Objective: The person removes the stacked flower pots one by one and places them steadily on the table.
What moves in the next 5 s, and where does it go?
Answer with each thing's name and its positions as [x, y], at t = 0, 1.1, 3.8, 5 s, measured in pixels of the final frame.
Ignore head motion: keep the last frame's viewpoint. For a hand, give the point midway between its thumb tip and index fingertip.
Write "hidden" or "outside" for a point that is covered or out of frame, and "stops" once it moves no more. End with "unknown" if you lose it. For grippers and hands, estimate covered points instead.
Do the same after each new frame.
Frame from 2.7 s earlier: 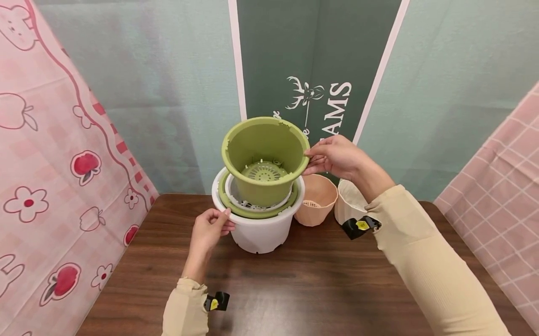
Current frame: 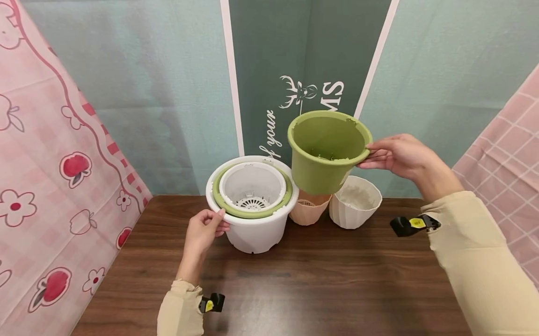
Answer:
green plastic flower pot: [328, 152] [356, 161] hidden [420, 203]
right hand: [374, 148] [400, 162] unknown

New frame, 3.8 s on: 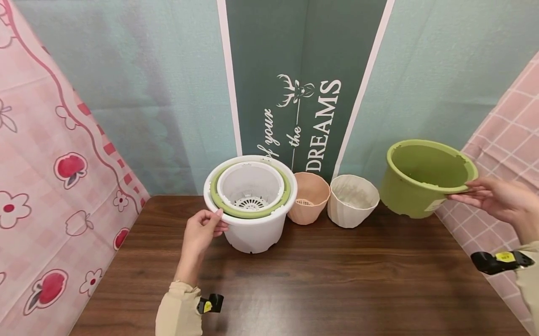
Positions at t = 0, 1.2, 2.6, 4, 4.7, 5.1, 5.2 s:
green plastic flower pot: hidden [417, 201] [407, 206] [403, 198] stops

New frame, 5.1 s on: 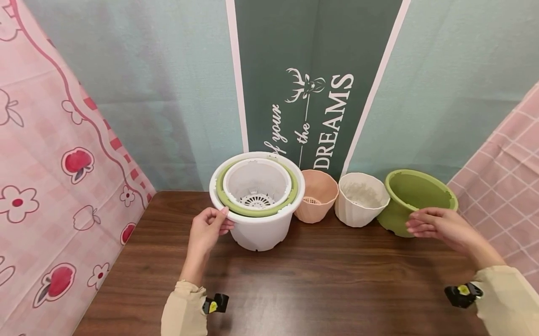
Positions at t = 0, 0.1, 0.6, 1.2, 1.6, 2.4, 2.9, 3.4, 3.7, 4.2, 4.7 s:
right hand: [423, 218] [421, 216] [412, 215] [386, 208] [370, 203] [352, 199] [339, 196] [328, 191] [320, 189] [313, 186] [310, 183]

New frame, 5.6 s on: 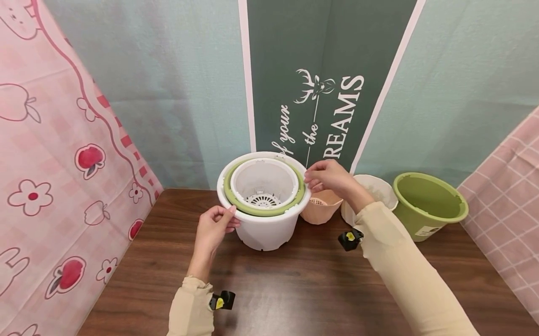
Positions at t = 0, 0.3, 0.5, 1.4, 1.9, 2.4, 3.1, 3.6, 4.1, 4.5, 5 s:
right hand: [312, 176] [309, 175] [308, 173] [302, 171] [300, 172] [300, 171] [301, 171] [300, 172] stops

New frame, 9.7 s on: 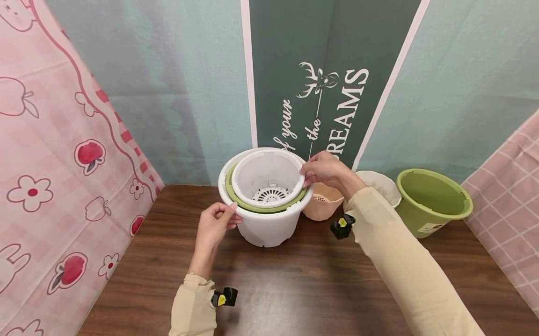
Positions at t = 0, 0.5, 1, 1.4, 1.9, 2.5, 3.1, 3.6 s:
small white plastic flower pot: [269, 179] [269, 177] [270, 174] [271, 171] [270, 168] [271, 163] [270, 160] hidden
right hand: [305, 173] [307, 172] [308, 169] [309, 165] [311, 159] [314, 153] [314, 148] unknown

